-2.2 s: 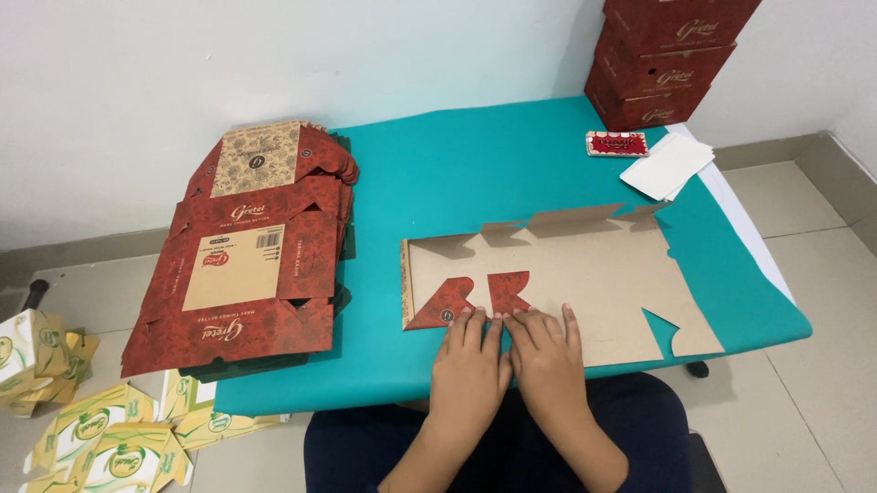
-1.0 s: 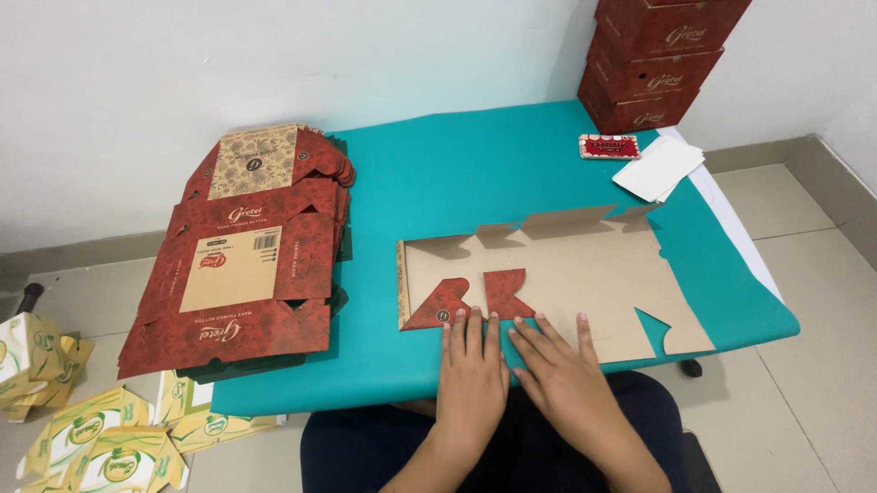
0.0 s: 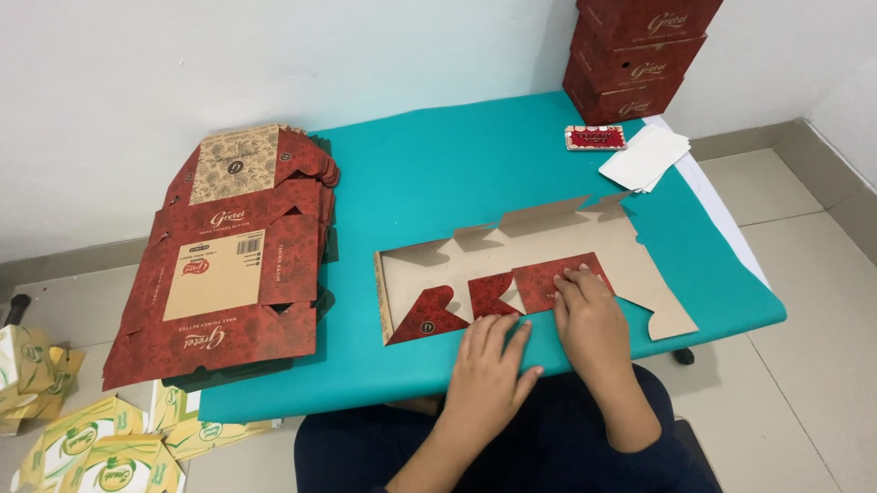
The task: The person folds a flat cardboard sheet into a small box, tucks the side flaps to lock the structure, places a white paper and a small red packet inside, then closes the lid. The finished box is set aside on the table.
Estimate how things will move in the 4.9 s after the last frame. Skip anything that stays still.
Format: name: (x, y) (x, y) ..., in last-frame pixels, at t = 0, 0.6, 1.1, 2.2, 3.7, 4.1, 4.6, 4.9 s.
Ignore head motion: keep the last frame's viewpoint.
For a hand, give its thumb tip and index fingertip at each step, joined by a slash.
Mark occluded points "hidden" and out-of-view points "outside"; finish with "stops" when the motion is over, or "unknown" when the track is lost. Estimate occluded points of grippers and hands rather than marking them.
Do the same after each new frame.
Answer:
red and tan cardboard box: (521, 277) (522, 277) (524, 276) (522, 278) (519, 273) (516, 268) (495, 264) (496, 262)
left hand: (543, 369)/(528, 323) (571, 368)/(542, 308) (565, 384)/(542, 305) (642, 361)/(607, 292) (638, 359)/(609, 307) (641, 358)/(610, 310) (560, 291)/(555, 261) (558, 290)/(557, 279)
right hand: (558, 294)/(557, 277) (554, 317)/(549, 310) (605, 307)/(587, 301) (696, 351)/(695, 338) (669, 212)/(633, 214) (636, 212)/(602, 198) (598, 255)/(597, 258) (594, 313)/(600, 288)

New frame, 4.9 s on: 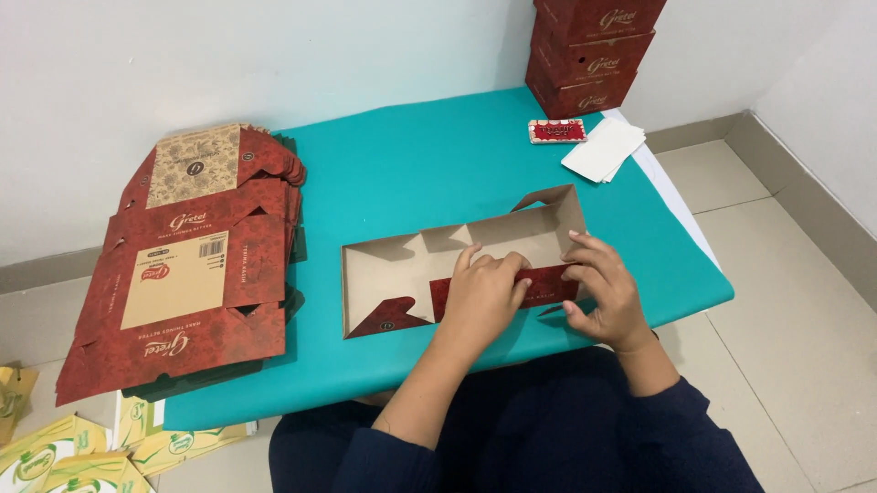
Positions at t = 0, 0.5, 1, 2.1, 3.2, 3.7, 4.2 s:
red and tan cardboard box: (463, 257) (451, 237) (458, 240) stops
left hand: (524, 283)/(523, 272) (507, 268)/(507, 256) (506, 276)/(505, 261) (514, 282)/(516, 258) (442, 301)/(412, 268) (461, 285)/(454, 282) (465, 289)/(459, 288)
right hand: (557, 303)/(562, 278) (532, 269)/(541, 265) (557, 254)/(551, 248) (545, 260)/(556, 254) (532, 267)/(527, 249) (529, 265)/(524, 249) (526, 263)/(524, 249)

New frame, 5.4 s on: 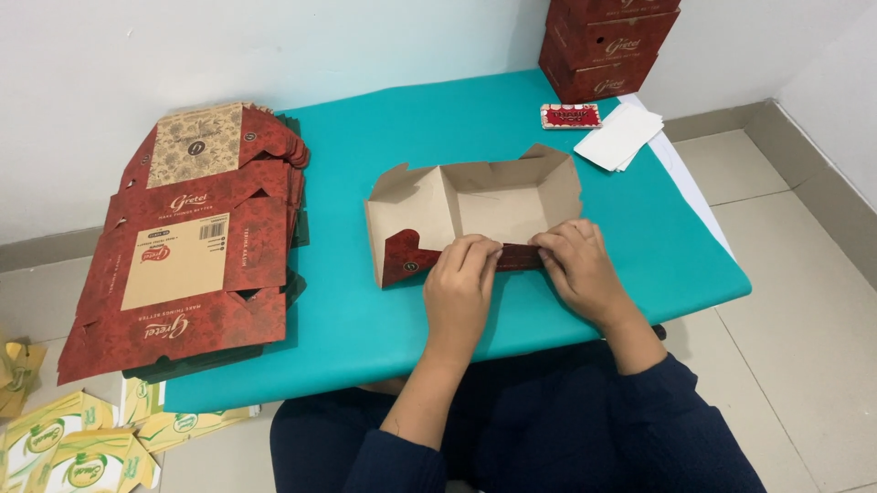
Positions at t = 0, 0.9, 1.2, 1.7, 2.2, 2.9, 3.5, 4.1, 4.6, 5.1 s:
red and tan cardboard box: (473, 216) (465, 211) (461, 191) (462, 186) (449, 181) (444, 169) stops
left hand: (493, 251)/(499, 250) (496, 250)/(507, 244) (465, 247)/(467, 221) (438, 269)/(446, 257) (398, 220)/(385, 191) (416, 224)/(413, 214) (431, 239)/(432, 224) (415, 239)/(418, 228) (424, 242)/(429, 230) (422, 239)/(414, 237)
right hand: (539, 252)/(532, 243) (587, 228)/(566, 214) (542, 243)/(543, 230) (583, 211)/(559, 193) (477, 215)/(476, 207) (504, 185)/(498, 182) (454, 223)/(451, 214) (462, 225)/(445, 218) stops

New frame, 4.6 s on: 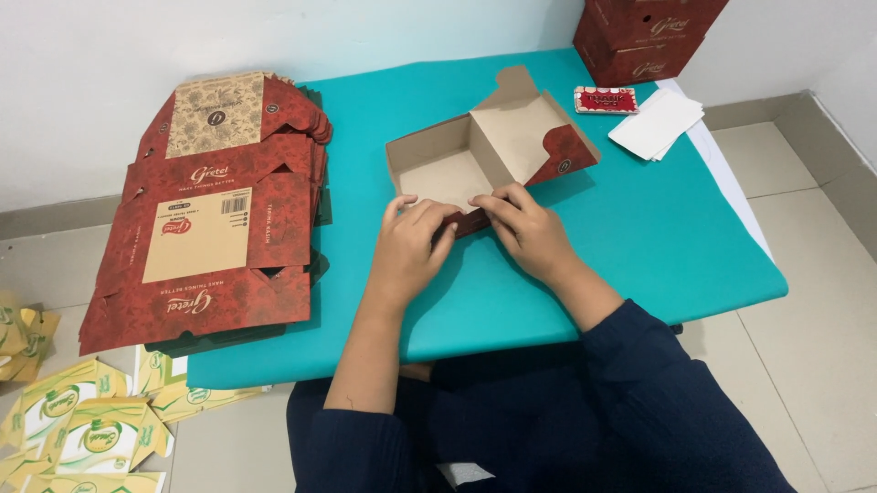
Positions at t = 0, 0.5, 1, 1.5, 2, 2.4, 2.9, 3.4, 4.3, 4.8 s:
red and tan cardboard box: (486, 153) (485, 154) (486, 155) (481, 150) (472, 160) (470, 202) stops
white paper sheet: (655, 125) (655, 125) (655, 125) (655, 125) (655, 125) (655, 125) (654, 117) (613, 111) (469, 258) (469, 258)
left hand: (455, 226)/(460, 214) (452, 222)/(446, 220) (457, 217)/(453, 218) (466, 218)/(459, 222) (380, 182)/(376, 174) (440, 190)/(432, 174) (412, 193)/(413, 185) (426, 189)/(429, 177) (422, 198)/(430, 204) (421, 199)/(428, 197)
right hand: (491, 213)/(475, 202) (491, 214)/(475, 203) (492, 213)/(475, 206) (492, 215)/(474, 207) (511, 206)/(500, 207) (538, 195)/(532, 212) (632, 149)/(631, 136) (590, 130)/(594, 138) (611, 111)/(604, 91) (613, 109)/(608, 111)

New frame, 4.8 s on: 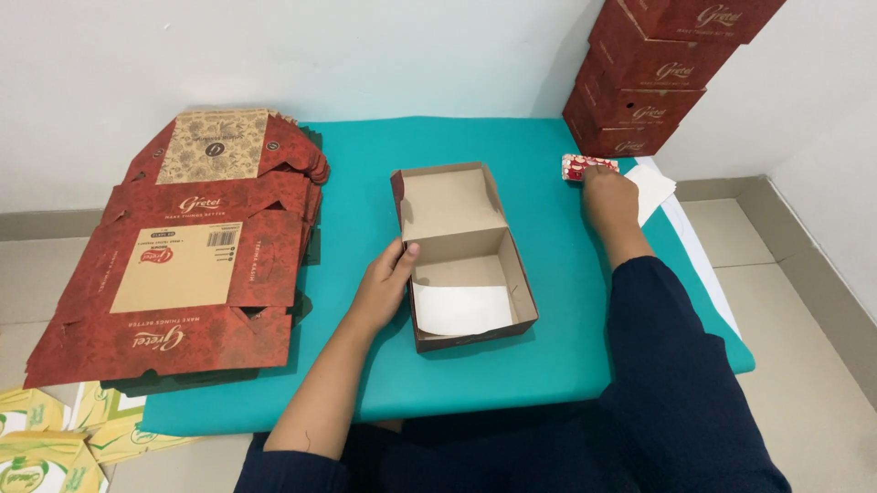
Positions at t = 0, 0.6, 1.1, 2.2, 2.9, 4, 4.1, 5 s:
red and tan cardboard box: (460, 255) (455, 257) (465, 260) (472, 278) (475, 280) (467, 264) (468, 265) (469, 244)
small red thank-you packet: (589, 167) (436, 292) (450, 294) (450, 294) (450, 294) hidden hidden hidden
left hand: (412, 251)/(418, 248) (408, 247)/(415, 241) (393, 251)/(401, 221) (413, 265)/(410, 219) (423, 271)/(407, 225) (410, 286)/(420, 237) (412, 289)/(420, 225) (425, 265)/(420, 252)
right hand: (597, 180)/(592, 181) (458, 293)/(461, 290) (506, 190)/(509, 161) (535, 270)/(528, 223) (535, 272)/(527, 229) (524, 277)/(513, 230) (525, 282)/(517, 231) (526, 264)/(520, 248)

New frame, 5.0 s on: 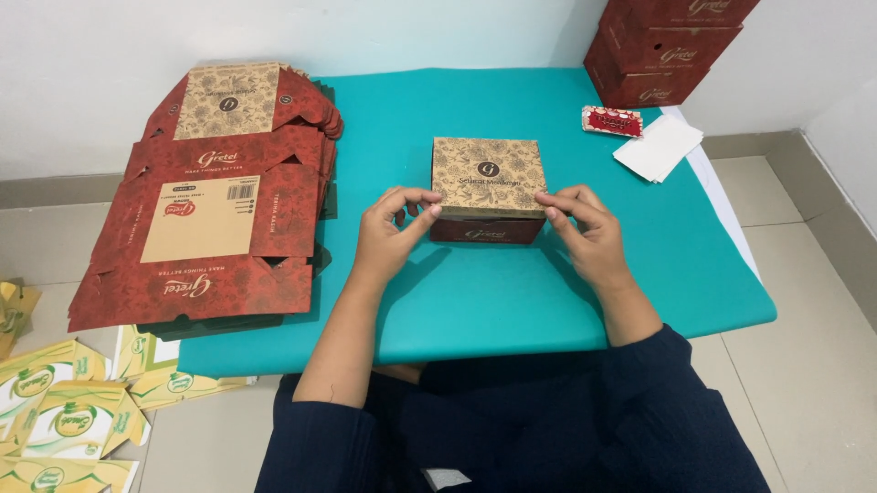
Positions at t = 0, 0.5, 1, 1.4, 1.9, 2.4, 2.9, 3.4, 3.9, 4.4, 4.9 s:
red and tan cardboard box: (486, 189) (486, 193) (485, 192) (487, 190) (487, 189) (492, 188) (487, 185) (489, 182) (548, 104) outside outside
left hand: (442, 211)/(438, 197) (441, 207)/(434, 181) (439, 205)/(433, 195) (441, 203)/(440, 196) (447, 213)/(443, 197) (450, 210)/(449, 202) (443, 211)/(440, 203) (461, 231)/(441, 190) (464, 224)/(441, 181) (471, 233)/(475, 226) (474, 242)/(478, 235)
right hand: (545, 210)/(539, 193) (551, 203)/(542, 184) (550, 205)/(540, 191) (547, 204)/(543, 188) (545, 207)/(543, 196) (549, 207)/(547, 193) (542, 212)/(538, 204) (524, 221)/(523, 192) (572, 168)/(578, 102) outside outside

